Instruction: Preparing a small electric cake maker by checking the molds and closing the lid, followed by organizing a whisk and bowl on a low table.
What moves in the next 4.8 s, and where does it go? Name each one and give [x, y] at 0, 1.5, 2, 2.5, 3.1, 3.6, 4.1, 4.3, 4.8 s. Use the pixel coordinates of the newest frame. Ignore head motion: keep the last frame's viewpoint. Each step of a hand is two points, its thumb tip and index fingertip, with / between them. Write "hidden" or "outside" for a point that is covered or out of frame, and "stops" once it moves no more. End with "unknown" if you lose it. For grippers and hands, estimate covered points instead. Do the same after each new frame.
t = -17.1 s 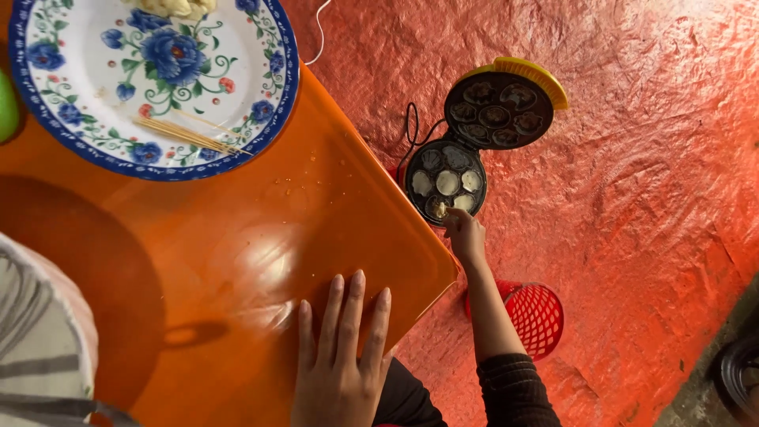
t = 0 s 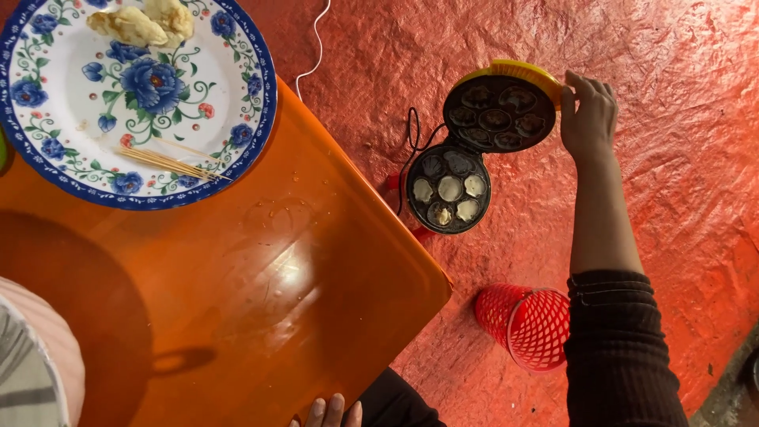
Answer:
right hand: [567, 86]/[570, 72] [455, 232]/[454, 232] [450, 234]/[449, 234] [450, 232]/[439, 215] [455, 237]/[438, 216] [453, 235]/[439, 212] [448, 220]/[444, 217] [446, 218]/[444, 218] [464, 220]/[459, 220]

